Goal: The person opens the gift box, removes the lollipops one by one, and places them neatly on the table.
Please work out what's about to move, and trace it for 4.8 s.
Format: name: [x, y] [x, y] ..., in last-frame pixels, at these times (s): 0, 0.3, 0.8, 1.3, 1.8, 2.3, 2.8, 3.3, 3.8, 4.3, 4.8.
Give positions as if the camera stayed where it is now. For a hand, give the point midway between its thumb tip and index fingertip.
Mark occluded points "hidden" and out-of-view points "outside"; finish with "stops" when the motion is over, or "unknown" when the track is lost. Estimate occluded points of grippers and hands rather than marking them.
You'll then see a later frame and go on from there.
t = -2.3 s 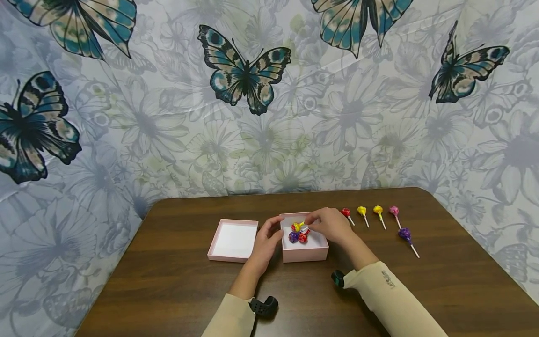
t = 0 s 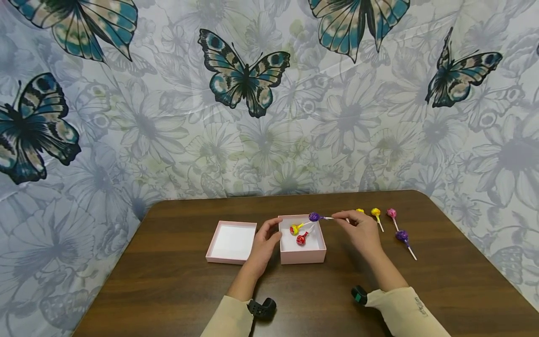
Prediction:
purple lollipop: [316, 217] [324, 214] [341, 215] [358, 218] [379, 223] [390, 230] [391, 233] [392, 239] stops
right hand: [336, 218] [343, 218] [362, 222] [381, 227] [403, 234] [413, 241] [413, 244] [413, 250] [406, 254] [401, 257] [401, 255]

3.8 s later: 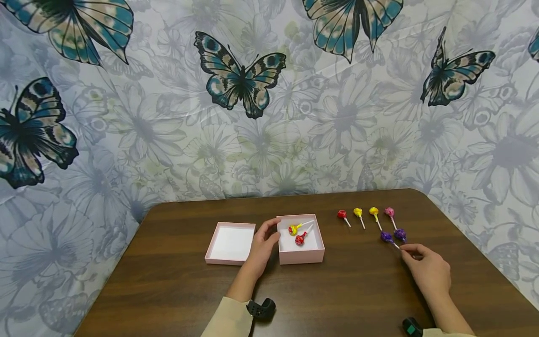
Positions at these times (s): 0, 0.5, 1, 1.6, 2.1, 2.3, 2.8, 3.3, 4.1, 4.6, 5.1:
right hand: [404, 252] [399, 255] [399, 253] [407, 248] [394, 237] [385, 234] [362, 226] [346, 223] [320, 226] [310, 226] [304, 225]

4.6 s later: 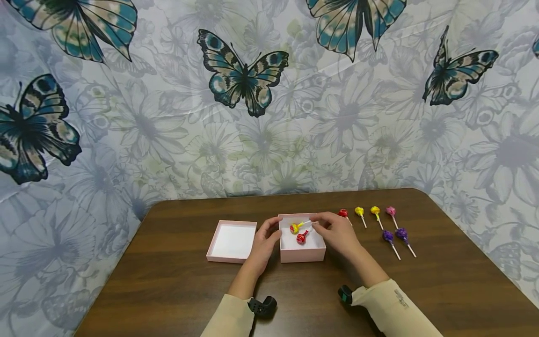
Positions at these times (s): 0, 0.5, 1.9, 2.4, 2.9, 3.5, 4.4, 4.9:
yellow and red lollipop: [296, 227] [296, 227] [296, 227] [292, 230] [290, 231] [286, 227] [293, 220] [305, 213]
right hand: [312, 224] [306, 224] [292, 225] [291, 228] [288, 232] [282, 229] [289, 220] [303, 213]

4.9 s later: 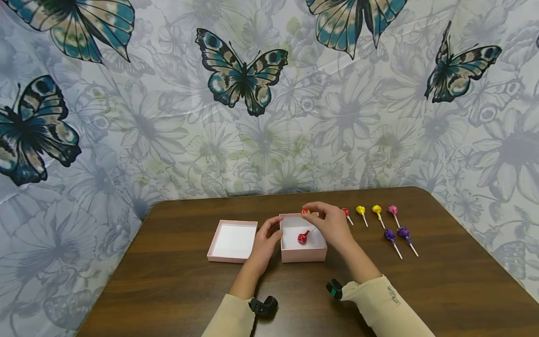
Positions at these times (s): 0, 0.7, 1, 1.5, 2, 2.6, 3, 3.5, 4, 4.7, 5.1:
yellow and red lollipop: [306, 213] [326, 209] [332, 210] [346, 215] [367, 220] [371, 227] [372, 230] stops
right hand: [303, 213] [322, 209] [330, 208] [345, 212] [366, 217] [368, 226] [370, 229] [370, 232] [369, 233] [372, 228] [373, 224]

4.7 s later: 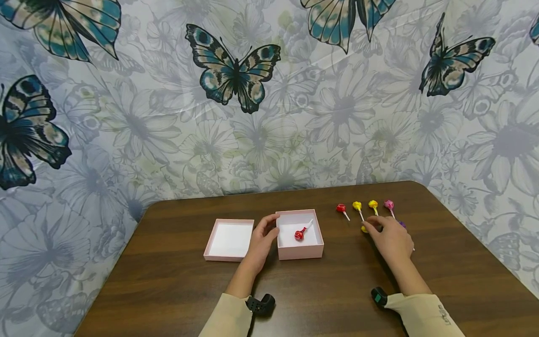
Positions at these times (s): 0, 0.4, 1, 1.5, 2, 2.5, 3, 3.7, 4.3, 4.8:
right hand: [368, 223] [369, 219] [364, 215] [344, 214] [322, 218] [312, 224] [306, 225] [297, 232] [296, 236] [296, 240]

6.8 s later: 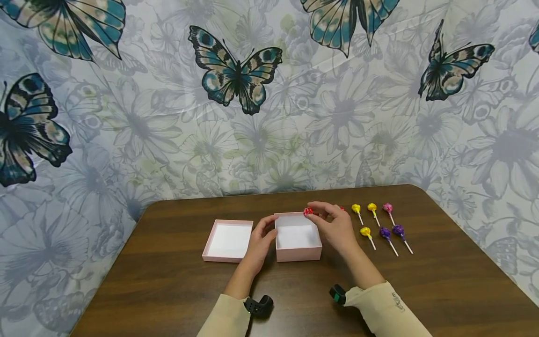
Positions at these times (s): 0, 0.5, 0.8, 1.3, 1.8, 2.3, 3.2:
red lollipop: [310, 213] [326, 211] [335, 211] [339, 215] hidden hidden [351, 231]
right hand: [308, 211] [325, 210] [335, 210] [338, 213] [340, 219] [344, 223] [348, 232]

